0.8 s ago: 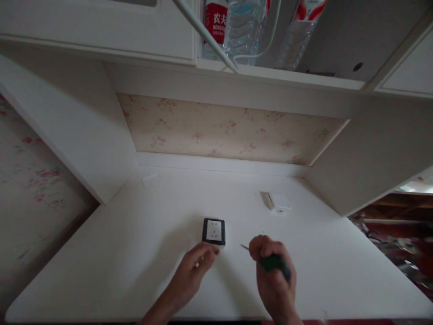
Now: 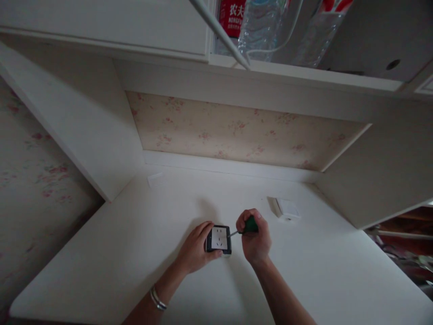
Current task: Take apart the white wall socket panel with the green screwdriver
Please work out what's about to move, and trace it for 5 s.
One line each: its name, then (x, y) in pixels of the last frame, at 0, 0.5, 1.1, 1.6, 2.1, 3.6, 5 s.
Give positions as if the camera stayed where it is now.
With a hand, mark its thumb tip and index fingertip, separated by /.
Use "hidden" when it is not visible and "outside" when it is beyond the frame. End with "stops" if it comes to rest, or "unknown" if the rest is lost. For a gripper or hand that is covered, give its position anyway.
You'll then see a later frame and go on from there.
green-handled screwdriver: (246, 227) (244, 231) (246, 239) (248, 232) (239, 222) stops
right hand: (255, 213)/(247, 223) (254, 219)/(246, 228) (255, 233)/(246, 239) (256, 220)/(249, 230) (231, 216)/(240, 216) (239, 217)/(239, 218) (238, 211)/(235, 213)

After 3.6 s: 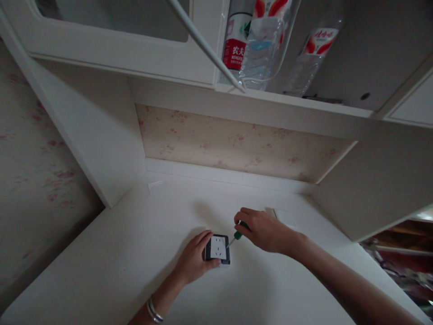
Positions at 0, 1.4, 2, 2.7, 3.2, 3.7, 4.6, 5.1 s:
right hand: (238, 225)/(238, 226) (238, 219)/(234, 221) (238, 230)/(228, 223) (235, 225)/(228, 223) (237, 232)/(223, 216) (234, 226)/(225, 222) stops

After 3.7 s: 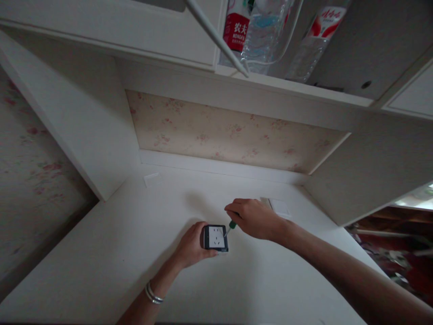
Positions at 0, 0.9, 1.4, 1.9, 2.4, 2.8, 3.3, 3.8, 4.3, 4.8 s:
green-handled screwdriver: (233, 224) (234, 220) (234, 224) (234, 219) (233, 223) (222, 223) (219, 224) stops
right hand: (233, 215)/(224, 212) (234, 221)/(226, 213) (236, 216)/(227, 212) (235, 221)/(228, 214) (233, 215)/(229, 212) (225, 214)/(224, 217) (221, 215)/(222, 218) (213, 215)/(216, 216) (216, 212)/(219, 217) (217, 210)/(220, 215)

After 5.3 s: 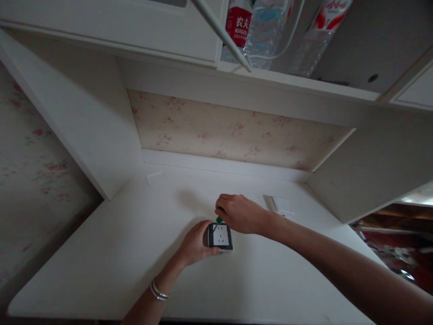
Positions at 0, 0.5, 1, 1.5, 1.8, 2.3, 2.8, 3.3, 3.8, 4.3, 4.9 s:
right hand: (219, 210)/(221, 213) (218, 209)/(221, 214) (213, 216)/(215, 212) (218, 213)/(218, 215) (216, 221)/(214, 220) (217, 223)/(210, 221) (212, 217)/(212, 214) (210, 214)/(210, 209) (212, 207)/(211, 208) (214, 214)/(209, 212) (212, 222)/(206, 211)

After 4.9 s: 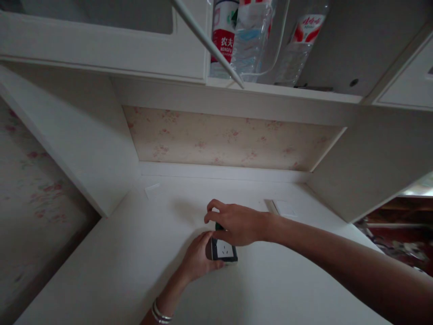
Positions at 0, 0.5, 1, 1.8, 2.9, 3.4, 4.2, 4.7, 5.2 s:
green-handled screwdriver: (219, 228) (218, 231) (217, 232) (217, 230) (217, 232) (216, 232) (220, 225) (264, 239) (254, 234)
right hand: (212, 235)/(206, 223) (212, 223)/(214, 220) (215, 226)/(202, 220) (215, 236)/(205, 225) (214, 236)/(203, 224) (214, 227)/(211, 223) (236, 225)/(224, 233) (269, 243)/(268, 242) (260, 228)/(261, 222)

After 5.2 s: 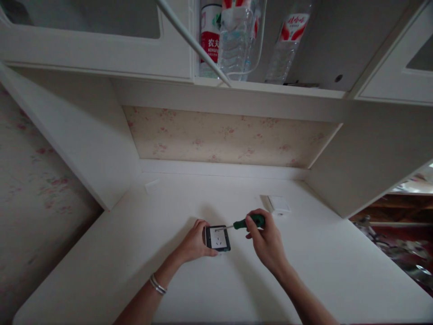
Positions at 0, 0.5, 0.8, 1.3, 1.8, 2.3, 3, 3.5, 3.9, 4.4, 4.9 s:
green-handled screwdriver: (242, 224) (219, 223) (217, 223) (216, 222) (209, 218) (205, 218) (208, 220) (243, 206) (247, 245) stops
left hand: (216, 256)/(211, 228) (215, 257)/(211, 226) (214, 257)/(212, 226) (215, 257)/(213, 228) (214, 257)/(214, 229) (215, 254)/(214, 226) (215, 253)/(215, 227) (213, 253)/(212, 224) (211, 235)/(215, 226) (212, 224)/(212, 221) (210, 220)/(211, 216)
right hand: (247, 218)/(250, 214) (228, 217)/(231, 213) (227, 216)/(228, 212) (225, 215)/(226, 211) (213, 212)/(210, 207) (207, 218)/(205, 212) (207, 221)/(205, 215) (252, 200)/(251, 204) (251, 254)/(248, 245) (235, 241)/(234, 233) (227, 230)/(222, 226)

